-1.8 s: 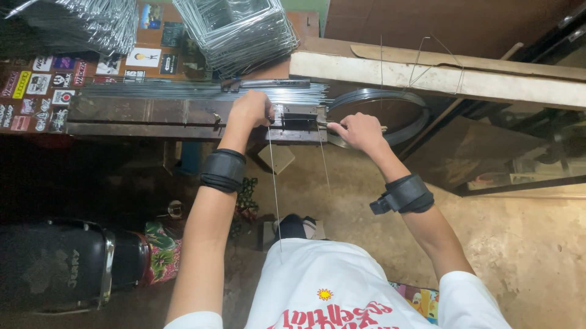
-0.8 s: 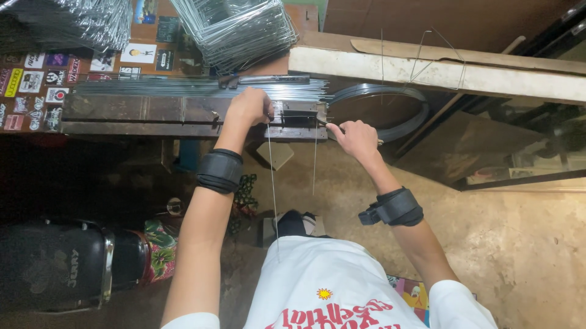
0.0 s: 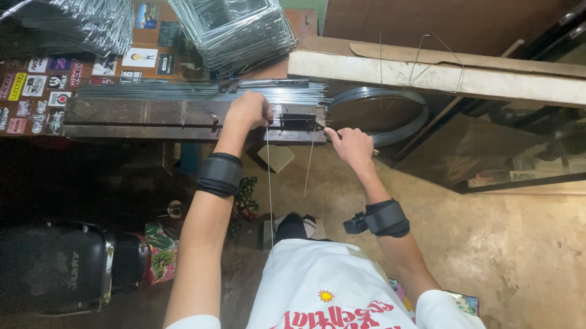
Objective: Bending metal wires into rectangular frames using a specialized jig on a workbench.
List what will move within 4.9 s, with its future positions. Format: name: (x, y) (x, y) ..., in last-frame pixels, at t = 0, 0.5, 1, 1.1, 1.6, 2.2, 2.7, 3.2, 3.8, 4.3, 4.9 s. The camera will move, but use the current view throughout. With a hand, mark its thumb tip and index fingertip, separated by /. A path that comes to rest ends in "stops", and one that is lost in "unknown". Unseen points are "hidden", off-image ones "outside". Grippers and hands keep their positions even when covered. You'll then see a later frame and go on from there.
metal rod bending tool: (342, 139) (342, 138) (343, 138) (343, 138) (343, 136) (344, 133) (343, 138) (343, 137) (344, 137) (344, 139) (327, 155)
right hand: (326, 129)/(340, 140) (326, 129)/(339, 141) (326, 130)/(340, 139) (326, 129)/(339, 139) (326, 130)/(338, 136) (329, 129)/(343, 135) (326, 130)/(342, 141) (327, 129)/(341, 139) (328, 131)/(343, 140) (331, 140)/(342, 141) (314, 164)/(312, 163)

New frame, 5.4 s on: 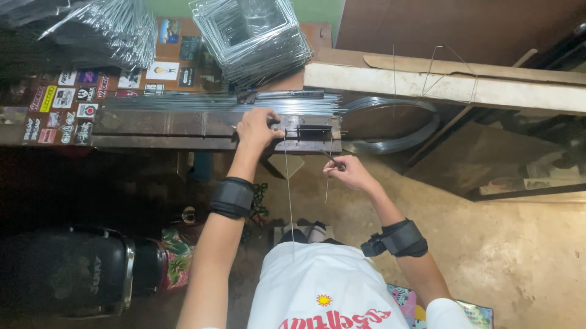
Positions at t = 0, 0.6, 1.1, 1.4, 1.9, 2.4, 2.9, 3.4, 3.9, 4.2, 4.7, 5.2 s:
bent metal wire: (286, 160) (287, 161) (286, 155) (289, 154) (285, 153) (261, 158) (264, 163) stops
metal rod bending tool: (338, 164) (340, 164) (339, 158) (342, 153) (337, 137) (339, 133) (339, 128) (340, 128) (336, 132) (332, 139) (330, 143) (348, 131)
left hand: (283, 135)/(276, 121) (285, 134)/(275, 124) (269, 123)/(270, 124) (274, 122)/(270, 123) (296, 123)/(306, 113) (262, 125)/(266, 116) (264, 128)/(261, 120) (263, 132)/(263, 121) (256, 126)/(267, 119) (257, 128)/(267, 124) stops
right hand: (327, 172)/(327, 171) (330, 170)/(330, 169) (330, 164)/(331, 164) (333, 157)/(334, 154) (340, 144)/(330, 131) (344, 139)/(335, 128) (342, 130)/(337, 121) (342, 129)/(338, 121) (342, 134)/(335, 116) (340, 146)/(330, 115) (335, 148)/(332, 115) (344, 136)/(348, 111)

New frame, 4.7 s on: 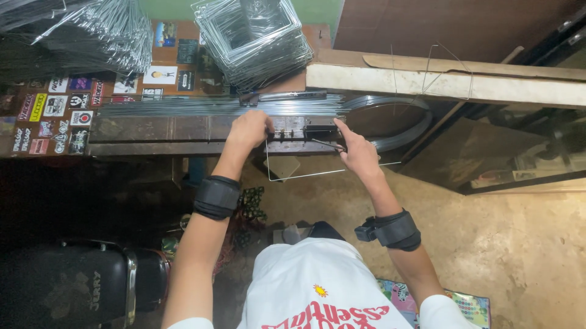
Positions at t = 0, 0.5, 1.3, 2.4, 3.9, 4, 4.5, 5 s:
metal rod bending tool: (336, 146) (354, 134) (366, 110) (350, 104) (351, 112) (352, 112) stops
right hand: (341, 151)/(337, 118) (350, 138)/(353, 113) (355, 121)/(365, 114) (345, 120)/(350, 100) (345, 124)/(360, 108) (346, 124)/(362, 110) (347, 124)/(361, 117) (345, 125)/(359, 112)

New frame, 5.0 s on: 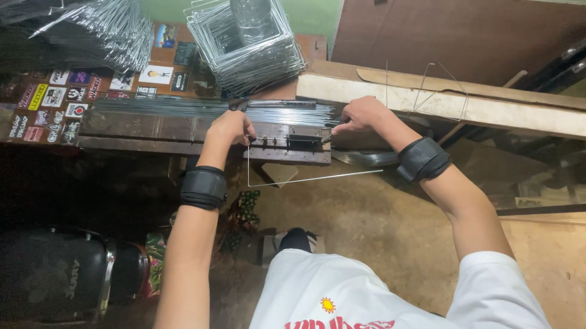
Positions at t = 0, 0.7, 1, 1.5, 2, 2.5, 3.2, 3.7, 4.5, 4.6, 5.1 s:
metal rod bending tool: (343, 126) (347, 134) (348, 137) (348, 140) (347, 133) (349, 138) (347, 143) (343, 147) stops
right hand: (333, 135)/(349, 123) (335, 138)/(356, 134) (337, 138)/(358, 141) (335, 139)/(358, 146) (335, 136)/(360, 134) (336, 139)/(361, 143) (335, 139)/(359, 153) (331, 143)/(357, 162) stops

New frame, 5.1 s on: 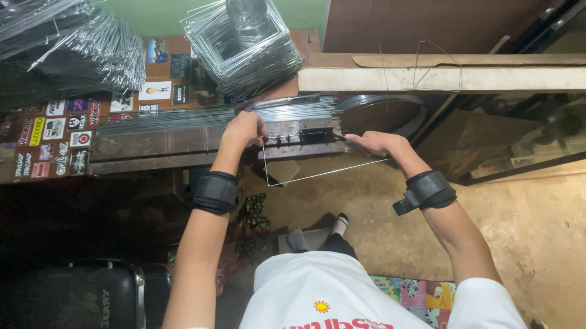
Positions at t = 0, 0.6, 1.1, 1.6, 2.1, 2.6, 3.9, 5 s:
metal rod bending tool: (358, 141) (359, 137) (360, 140) (359, 139) (360, 140) (359, 139) (358, 140) (343, 164)
right hand: (347, 136)/(371, 156) (348, 136)/(363, 140) (348, 138)/(361, 142) (348, 138)/(361, 141) (349, 138)/(368, 148) (348, 137)/(369, 148) (348, 140)/(360, 140) (345, 169)/(349, 159)

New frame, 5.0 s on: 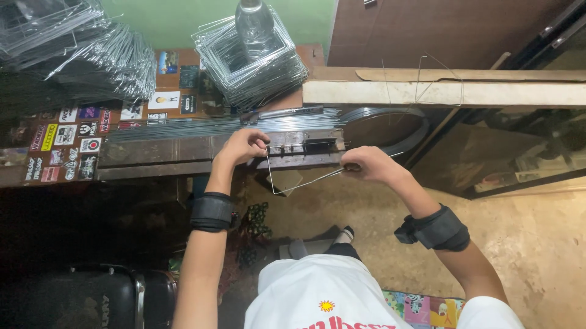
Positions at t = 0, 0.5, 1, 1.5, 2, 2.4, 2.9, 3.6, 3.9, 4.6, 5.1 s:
bent metal wire: (272, 182) (295, 138) (271, 155) (272, 166) (273, 165) (271, 166) (273, 170) (271, 171) (270, 171) (268, 169) (265, 171)
metal rod bending tool: (342, 170) (340, 146) (333, 135) (333, 142) (336, 139) (338, 140) (343, 143) (364, 131) (363, 125) (350, 119) (344, 114)
left hand: (266, 155)/(267, 142) (264, 145)/(265, 134) (262, 139)/(261, 129) (270, 151)/(267, 135) (272, 149)/(268, 135) (271, 149)/(270, 139) (270, 148)/(270, 141) (266, 148)/(275, 140) (264, 149)/(272, 142) (263, 146)/(269, 140) (264, 150)/(267, 141)
right hand: (345, 174)/(348, 165) (357, 140)/(347, 136) (351, 134)/(337, 129) (342, 141)/(334, 136) (346, 137)/(335, 132) (347, 138)/(338, 134) (352, 141)/(344, 139) (358, 130)/(370, 127) (353, 137)/(374, 124) (344, 138)/(363, 114) (341, 137)/(353, 109)

